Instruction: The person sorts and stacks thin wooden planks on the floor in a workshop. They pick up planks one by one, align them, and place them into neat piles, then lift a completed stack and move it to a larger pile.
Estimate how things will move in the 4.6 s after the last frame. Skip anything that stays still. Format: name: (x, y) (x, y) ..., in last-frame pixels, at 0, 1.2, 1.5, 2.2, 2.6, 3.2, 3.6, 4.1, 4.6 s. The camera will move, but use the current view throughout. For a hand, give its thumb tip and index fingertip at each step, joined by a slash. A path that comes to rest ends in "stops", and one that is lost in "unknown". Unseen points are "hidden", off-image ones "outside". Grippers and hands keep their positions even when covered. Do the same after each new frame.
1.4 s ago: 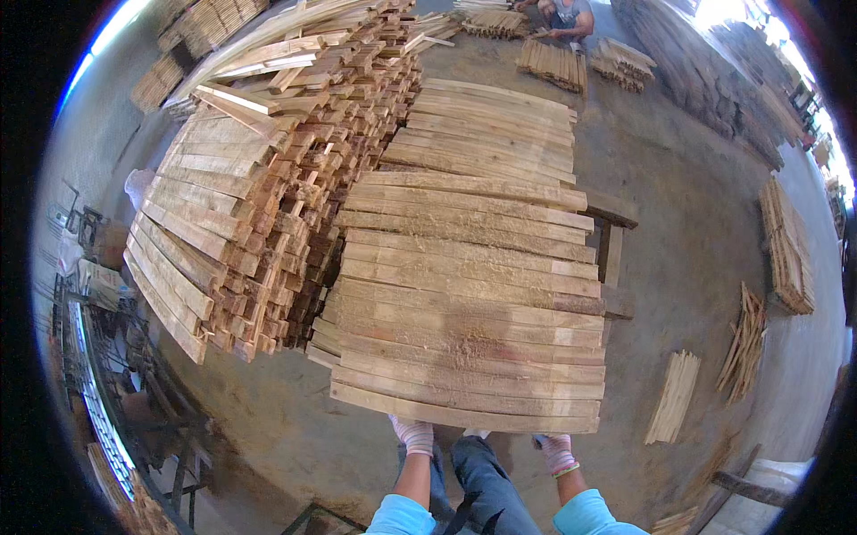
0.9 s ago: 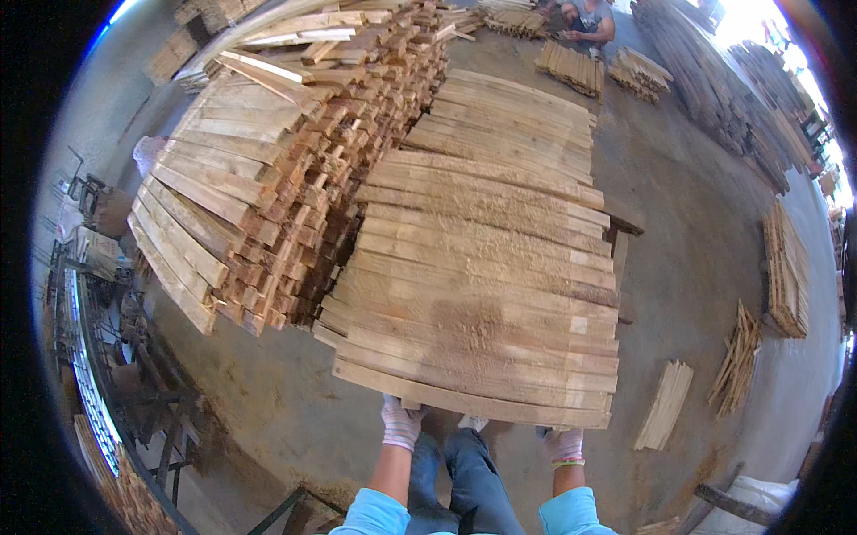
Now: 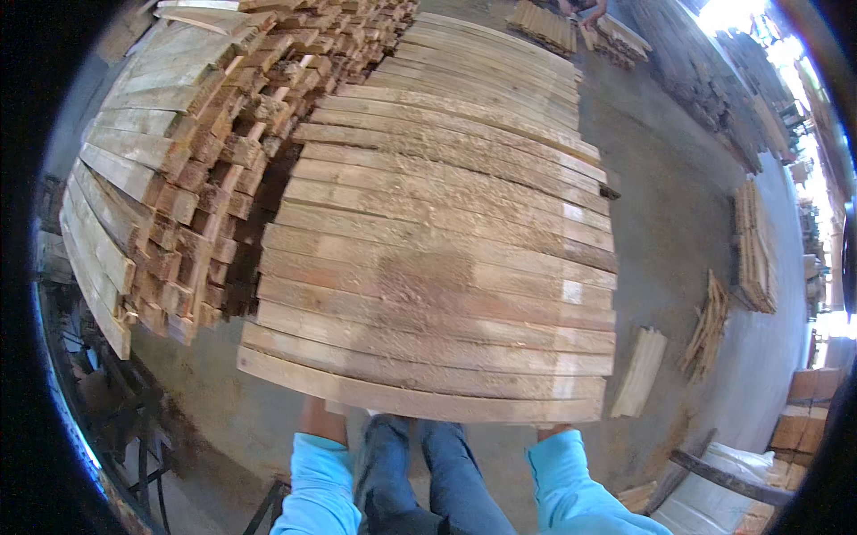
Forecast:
large stack of sawdust-covered planks: (439, 247) (397, 261) (482, 247) (568, 255) (542, 265) (528, 294) (520, 289) (573, 253) (580, 249)
left hand: (321, 336)/(333, 331) (278, 323)/(278, 317) (349, 173)/(344, 159) (497, 240)/(493, 234) (469, 224)/(465, 218) (463, 225)/(459, 219) (438, 222)/(435, 216) (531, 178)/(528, 168) (530, 162)/(526, 152)
right hand: (554, 361)/(543, 354) (520, 331)/(514, 327) (514, 312)/(512, 308) (514, 377)/(516, 378) (492, 370)/(494, 373) (462, 390)/(464, 392) (449, 391)/(450, 391) (525, 373)/(526, 376) (540, 399)/(543, 400)

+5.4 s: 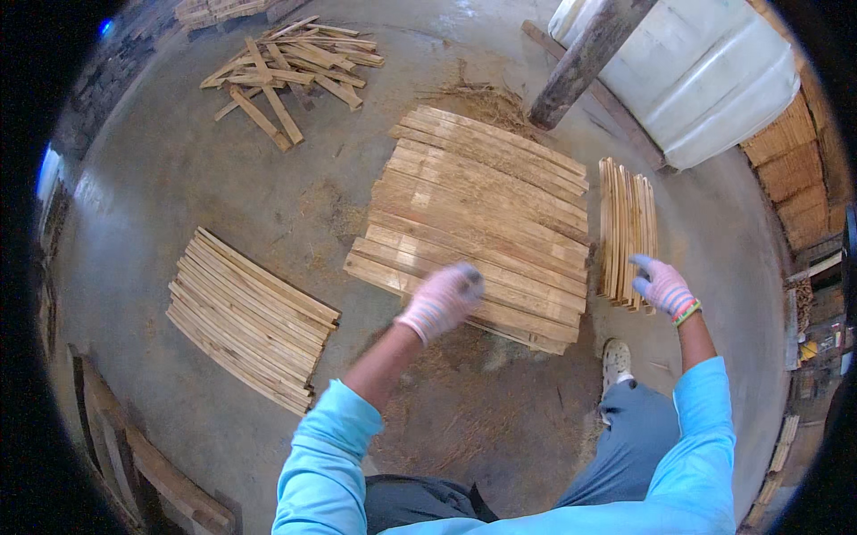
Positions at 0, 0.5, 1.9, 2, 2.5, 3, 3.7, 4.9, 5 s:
dusty brown plank: hidden hidden hidden hidden hidden hidden (533, 252) (455, 498) (464, 498)
left hand: (475, 287)/(473, 280) (598, 327)/(588, 317) (490, 330)/(453, 341) (497, 324)/(454, 333) (505, 322)/(458, 329) (504, 322)/(459, 330) (537, 289)/(486, 298) (449, 513)/(416, 509) (447, 500)/(412, 498)
right hand: (636, 282)/(634, 259) (588, 251)/(585, 223) (596, 320)/(565, 324) (601, 328)/(577, 332) (572, 187)/(568, 164) (565, 220)/(561, 203) (586, 345)/(566, 340) (567, 208)/(563, 192) (558, 208)/(556, 189)

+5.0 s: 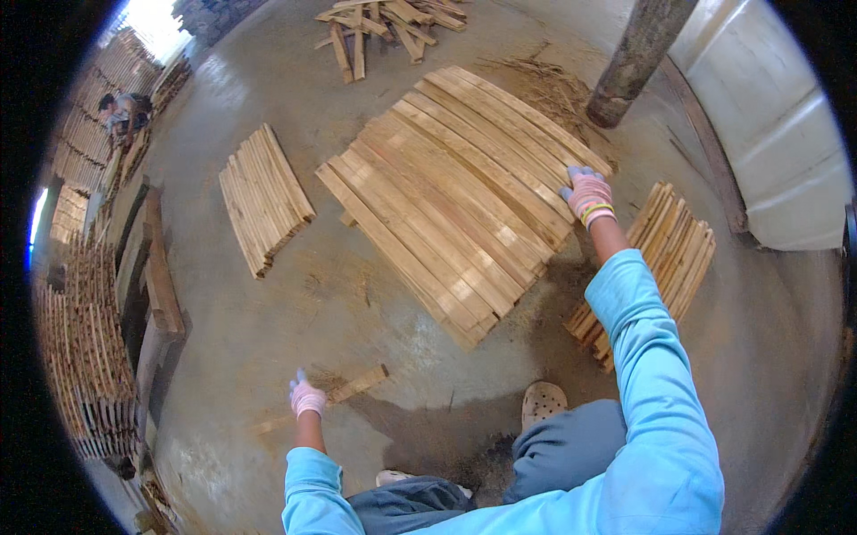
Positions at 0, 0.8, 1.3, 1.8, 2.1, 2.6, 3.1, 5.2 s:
dusty brown plank: (324, 399) (303, 408) stops
thin tan plank: (530, 123) (614, 167) (671, 322) (668, 334) hidden hidden hidden hidden
small bundle of pale planks: hidden hidden hidden hidden hidden (511, 122) (519, 92) (341, 312)
left hand: (319, 393)/(300, 371) (428, 326)/(428, 298) (566, 336)/(561, 307) (570, 345)/(575, 323) (578, 346)/(577, 315) (507, 380)/(508, 354) (498, 322)/(494, 294) (386, 368)/(351, 359)
right hand: (564, 189)/(574, 170) (626, 284)/(635, 266) (640, 381)/(646, 380) (650, 372)/(650, 376) (629, 254)/(664, 224) (551, 181)/(569, 146) (567, 169)/(578, 157) (359, 331)/(349, 320)

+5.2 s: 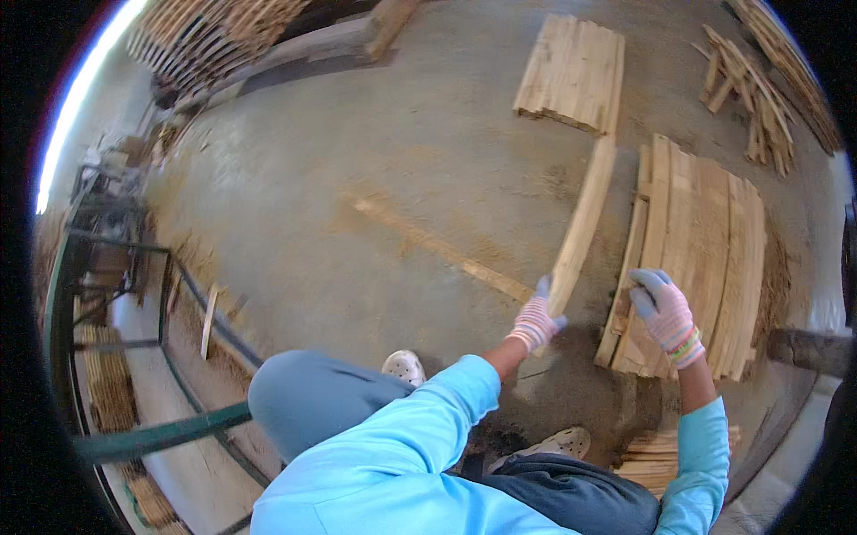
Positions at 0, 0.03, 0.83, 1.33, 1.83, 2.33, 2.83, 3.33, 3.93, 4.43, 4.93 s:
small bundle of pale planks: (578, 238) (575, 236) (525, 231) (523, 237) (522, 239) (499, 224) stops
light wooden plank: hidden hidden (638, 242) (535, 245) (534, 244) (508, 228) stops
pale plank with a knot: hidden hidden hidden hidden (653, 243) (710, 306) (675, 427) hidden hidden hidden hidden
yellowish plank: hidden hidden hidden hidden hidden hidden hidden (629, 240) (634, 253) (693, 284) (677, 417)
left hand: (566, 316)/(543, 274) (562, 317)/(540, 275) (528, 312)/(499, 277) (533, 311)/(497, 281) (533, 319)/(498, 272) (613, 346)/(619, 310) (590, 307)/(590, 289) (613, 271)/(594, 252) (592, 259)/(593, 260) (586, 253)/(588, 266) (597, 252)/(594, 244)
right hand: (638, 299)/(637, 281) (636, 296)/(635, 278) (638, 284)/(644, 269) (531, 308)/(532, 302) (646, 275)/(662, 262) (689, 340)/(709, 317) (665, 416)/(673, 417) (661, 318)/(669, 308) (633, 274)/(631, 262) (676, 324)/(691, 303) (669, 410)/(665, 414)

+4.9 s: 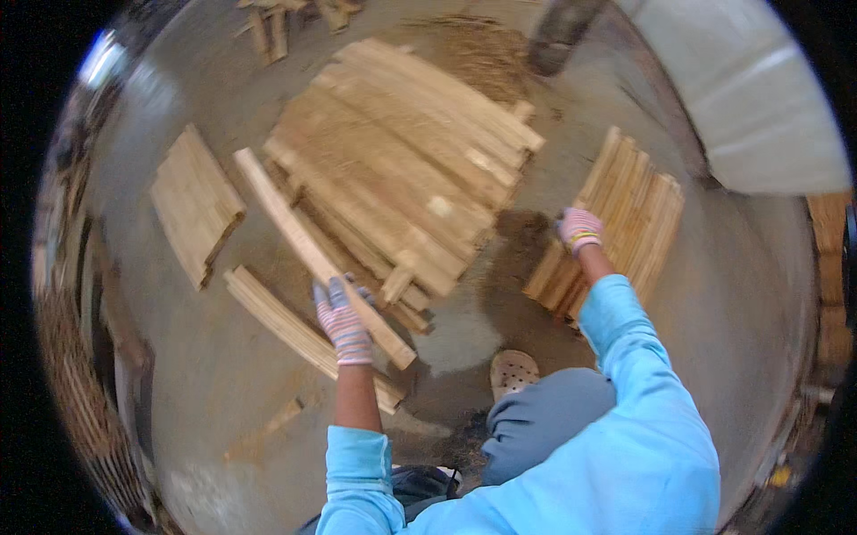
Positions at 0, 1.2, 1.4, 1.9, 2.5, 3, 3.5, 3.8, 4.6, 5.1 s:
pale pinkish plank: (319, 261) (331, 264) (327, 266) (322, 269) (339, 241) stops
thin light plank: hidden (339, 254) (334, 258) (329, 261) (347, 233) stops
plank with dark reddish end: hidden (347, 221) (347, 214) (342, 221) (399, 206) (315, 53) hidden hidden hidden hidden
thin reddish-tan plank: hidden hidden hidden hidden hidden hidden (368, 181) (356, 194) (395, 188) (337, 131)
left hand: (333, 278)/(329, 271) (361, 269)/(333, 268) (362, 271)/(333, 264) (353, 271)/(324, 265) (383, 251)/(340, 247) (383, 251)/(348, 247) (377, 251)/(343, 244) (370, 253)/(339, 248) (377, 267)/(331, 268) (382, 261)/(343, 252)
right hand: (564, 220)/(568, 223) (383, 276)/(379, 266) (385, 235)/(383, 225) (362, 245)/(359, 225) (452, 279)/(436, 262) (370, 116)/(374, 99) (392, 209)/(393, 195) (383, 221)/(379, 211) (434, 254)/(428, 254) (400, 200)/(399, 175)

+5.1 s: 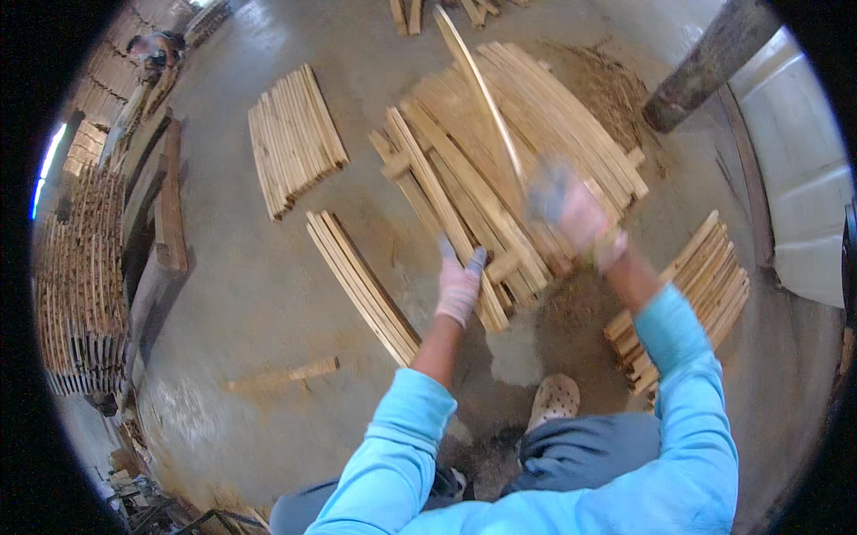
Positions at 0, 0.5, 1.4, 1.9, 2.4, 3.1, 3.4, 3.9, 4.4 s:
light tan plank: hidden (477, 188) (610, 178) (662, 272) (665, 269) (665, 269) (665, 269) hidden hidden
golden-brown plank: hidden hidden hidden hidden (497, 176) (502, 191) (663, 219) (660, 271) (680, 251)
left hand: (482, 251)/(443, 231) (472, 247)/(442, 228) (463, 249)/(435, 234) (466, 251)/(439, 235) (472, 247)/(442, 224) (473, 253)/(446, 232) (473, 257)/(443, 231) (474, 261)/(437, 231) (476, 253)/(433, 236)
right hand: (534, 199)/(534, 177) (499, 215)/(498, 201) (602, 249)/(612, 215) (639, 248)/(650, 242) (531, 219)/(529, 203) (533, 238)/(526, 219) (631, 283)/(642, 254) (641, 268)/(650, 270) (496, 200)/(490, 177)

